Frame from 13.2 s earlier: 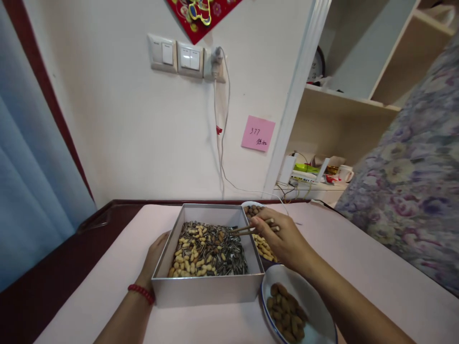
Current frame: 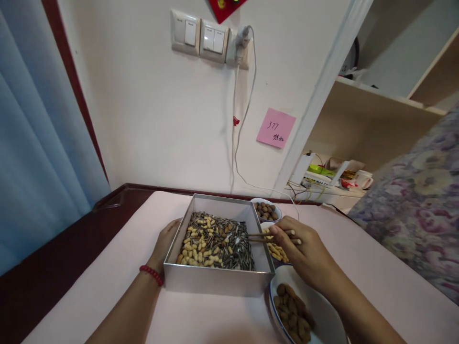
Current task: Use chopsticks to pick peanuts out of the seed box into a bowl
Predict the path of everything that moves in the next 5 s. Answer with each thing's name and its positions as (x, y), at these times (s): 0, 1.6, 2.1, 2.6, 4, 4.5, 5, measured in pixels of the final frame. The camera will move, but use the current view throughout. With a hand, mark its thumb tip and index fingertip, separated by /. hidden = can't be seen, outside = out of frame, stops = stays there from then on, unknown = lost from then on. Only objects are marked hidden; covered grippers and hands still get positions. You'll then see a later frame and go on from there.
pair of wooden chopsticks: (271, 238) (349, 248) (262, 228) (266, 230) (395, 250) (256, 240) (254, 240)
right hand: (272, 227)/(278, 244) (363, 250)/(344, 250) (262, 219)/(266, 231) (267, 218)/(269, 230) (426, 254)/(401, 252) (260, 230)/(262, 246) (255, 232)/(261, 249)

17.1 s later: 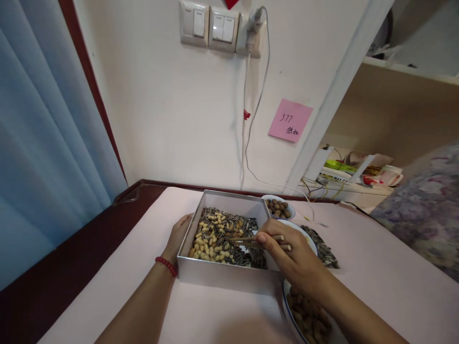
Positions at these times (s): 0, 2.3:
pair of wooden chopsticks: (257, 241) (331, 256)
right hand: (260, 234)/(263, 250) (347, 256)/(328, 258)

